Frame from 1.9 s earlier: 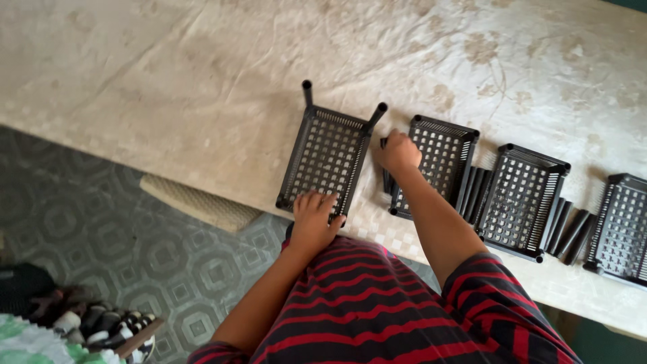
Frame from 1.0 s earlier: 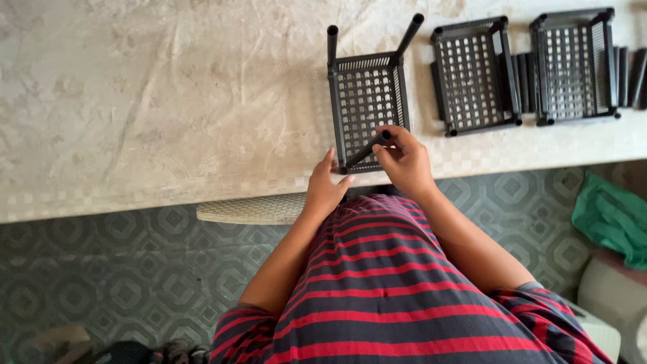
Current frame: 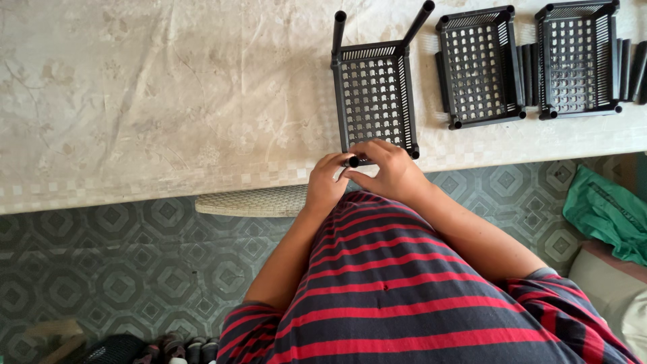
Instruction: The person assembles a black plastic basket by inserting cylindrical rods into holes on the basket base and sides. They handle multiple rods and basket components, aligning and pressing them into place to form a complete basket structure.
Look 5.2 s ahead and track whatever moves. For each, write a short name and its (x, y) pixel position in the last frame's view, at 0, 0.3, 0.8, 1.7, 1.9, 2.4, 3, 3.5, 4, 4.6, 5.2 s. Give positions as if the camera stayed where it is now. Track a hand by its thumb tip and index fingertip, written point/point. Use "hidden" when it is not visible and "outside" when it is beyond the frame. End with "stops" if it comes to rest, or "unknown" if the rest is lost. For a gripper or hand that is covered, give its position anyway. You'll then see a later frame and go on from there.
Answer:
black cylindrical rod: (442, 82) (442, 82) (442, 82) (442, 82) (442, 82) (442, 82) (442, 82) (442, 82) (442, 82) (453, 112) (464, 115)
left hand: (350, 170)/(350, 156) (348, 169)/(349, 153) (349, 170)/(349, 155) (350, 168)/(344, 158) (348, 171)/(345, 158) (348, 170)/(346, 157) (348, 168)/(347, 156) (368, 192)/(355, 197) (454, 169)/(442, 172) (425, 178)/(413, 175) (397, 172)/(397, 160)
right hand: (350, 172)/(353, 153) (349, 169)/(353, 157) (348, 172)/(358, 157) (349, 176)/(348, 153) (344, 173)/(349, 160) (343, 176)/(344, 163) (350, 174)/(344, 148) (441, 102)/(440, 89) (435, 83)/(431, 73) (427, 93)/(428, 82) (477, 102)/(480, 86)

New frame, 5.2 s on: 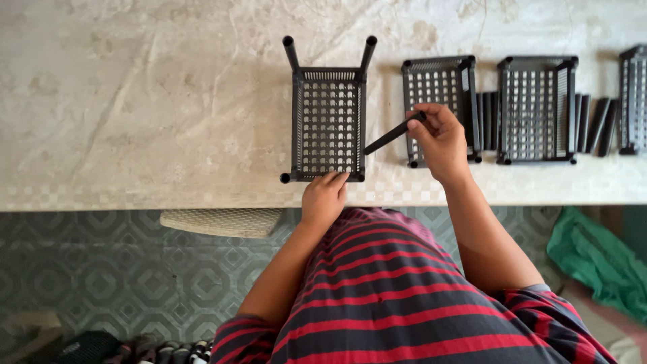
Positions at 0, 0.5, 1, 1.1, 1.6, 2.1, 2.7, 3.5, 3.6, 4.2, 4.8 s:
black cylindrical rod: (393, 134) (378, 160) (362, 164) (355, 166) (356, 174) (355, 169) (357, 171) (357, 174) (356, 172) (359, 164) (359, 164)
black plastic basket tray: (441, 109) (441, 109) (441, 109) (441, 109) (441, 109) (441, 109) (441, 109) (441, 109) (441, 109) (441, 109) (422, 107)
left hand: (345, 185)/(346, 174) (351, 181)/(351, 162) (352, 179)/(353, 160) (353, 179)/(354, 161) (351, 179)/(356, 165) (354, 176)/(356, 164) (354, 176)/(354, 162) (353, 177)/(354, 165) (349, 175)/(354, 163) (358, 174)/(358, 163) (365, 171)/(364, 157)
right hand: (411, 124)/(415, 109) (388, 153)/(394, 140) (365, 163)/(370, 148) (356, 169)/(358, 155) (346, 176)/(358, 166) (351, 177)/(354, 160) (349, 174)/(363, 166) (348, 179)/(352, 160) (347, 176)/(359, 163) (418, 168)/(417, 144) (411, 160)/(404, 153)

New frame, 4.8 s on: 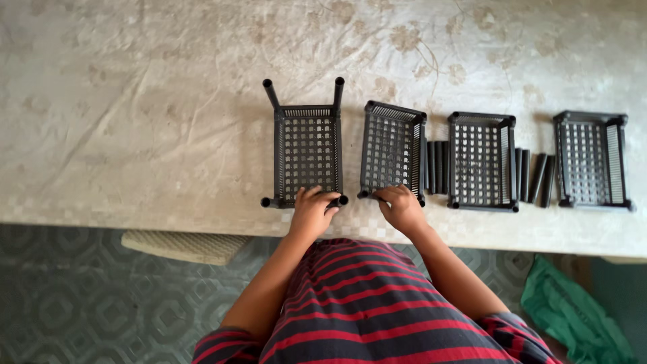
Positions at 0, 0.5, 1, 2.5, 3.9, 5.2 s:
black plastic basket tray: (393, 153) (406, 113) (276, 126) (240, 126) (248, 130) (257, 130)
left hand: (338, 209)/(338, 195) (334, 214)/(329, 192) (229, 182)/(232, 166) (247, 206)/(248, 190) (248, 207)/(242, 195) (245, 207)/(239, 196)
right hand: (382, 201)/(376, 194) (415, 152)/(416, 147) (307, 206)/(292, 195) (262, 205)/(244, 192) stops

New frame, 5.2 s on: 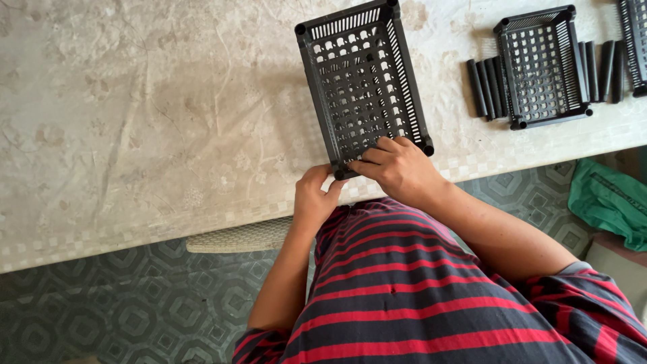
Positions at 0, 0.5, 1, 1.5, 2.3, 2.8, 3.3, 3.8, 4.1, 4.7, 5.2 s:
black plastic basket with upright rods: (358, 111) (358, 111) (358, 111) (358, 111) (358, 111) (358, 111) (358, 111) (358, 111) (358, 111) (358, 111) (373, 116)
black plastic basket tray: (364, 89) (364, 89) (368, 92) (378, 84) (385, 82) (379, 84) (377, 82) (388, 89) (388, 89) (389, 91) (393, 101)
left hand: (347, 176)/(337, 167) (350, 185)/(323, 152) (353, 180)/(339, 155) (433, 157)/(445, 134) (432, 153)/(446, 133) (428, 155)/(439, 132) (424, 156)/(437, 134) (422, 162)/(437, 130) (362, 164)/(360, 151) (368, 166)/(362, 161) (412, 190)/(409, 164)
right hand: (376, 171)/(353, 163) (376, 171)/(351, 163) (455, 140)/(442, 113) (407, 151)/(421, 138) (418, 154)/(425, 141) (418, 153)/(423, 142) (419, 153)/(425, 141) (415, 161)/(425, 155) (360, 185)/(367, 167) (347, 183)/(351, 164) (404, 188)/(399, 171)

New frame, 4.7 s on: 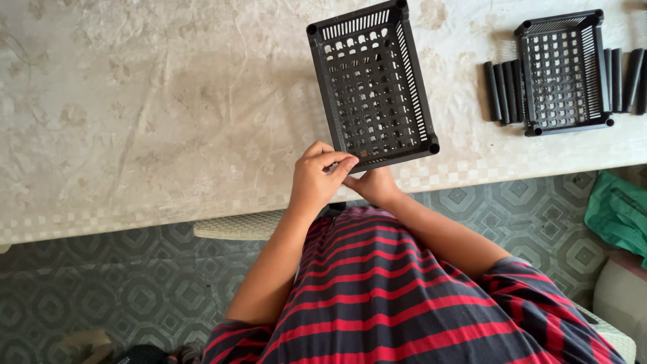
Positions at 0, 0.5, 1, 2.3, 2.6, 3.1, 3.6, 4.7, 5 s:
black plastic basket with upright rods: (366, 103) (369, 111) (392, 101) (419, 110) (422, 108) (423, 100) (388, 100) (414, 78) (406, 71)
black plastic basket tray: (372, 86) (377, 96) (408, 76) (436, 93) (437, 92) (441, 82) (404, 71) (428, 47) (421, 50)
left hand: (355, 161)/(350, 155) (397, 187)/(395, 161) (326, 91)/(321, 72) (365, 142)/(358, 153) (368, 141)/(360, 155) (368, 139)/(364, 150) (386, 162)/(377, 173) (364, 139)/(383, 119) (364, 149)/(389, 127)
right hand: (339, 177)/(344, 158) (398, 186)/(393, 168) (455, 147)/(466, 136) (356, 171)/(367, 147) (358, 171)/(363, 151) (360, 166)/(367, 146) (413, 170)/(402, 159) (363, 138)/(374, 129) (376, 146)/(379, 135)

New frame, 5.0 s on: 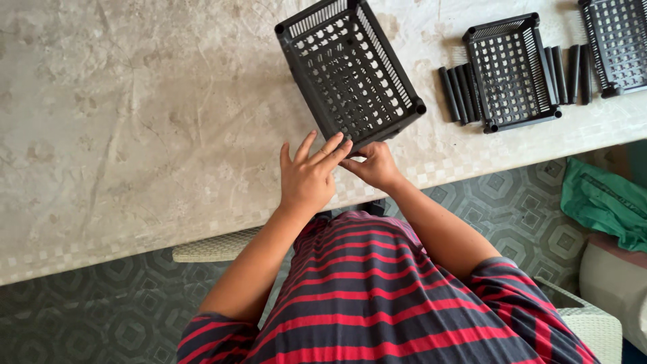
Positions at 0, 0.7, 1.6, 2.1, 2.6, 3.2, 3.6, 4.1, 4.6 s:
black plastic basket with upright rods: (349, 91) (347, 92) (315, 79) (366, 75) (432, 90) stops
black plastic basket tray: (350, 73) (348, 72) (314, 58) (370, 54) (450, 70) stops
black cylindrical rod: (449, 95) (449, 95) (449, 95) (449, 95) (449, 95) (449, 95) (444, 104) (371, 107) (342, 47)
left hand: (327, 165)/(348, 142) (331, 165)/(351, 139) (338, 167)/(352, 142) (350, 164)/(351, 149) (442, 176)/(450, 169) (489, 173)/(493, 165) (380, 180)/(377, 164) (310, 164)/(306, 147) (335, 114)/(307, 92)
right hand: (342, 161)/(344, 150) (342, 159)/(349, 147) (349, 166)/(352, 157) (353, 175)/(353, 165) (460, 142)/(464, 137) (433, 131)/(448, 129) (457, 105)/(467, 96) (386, 104)/(384, 76) (346, 41)/(348, 13)

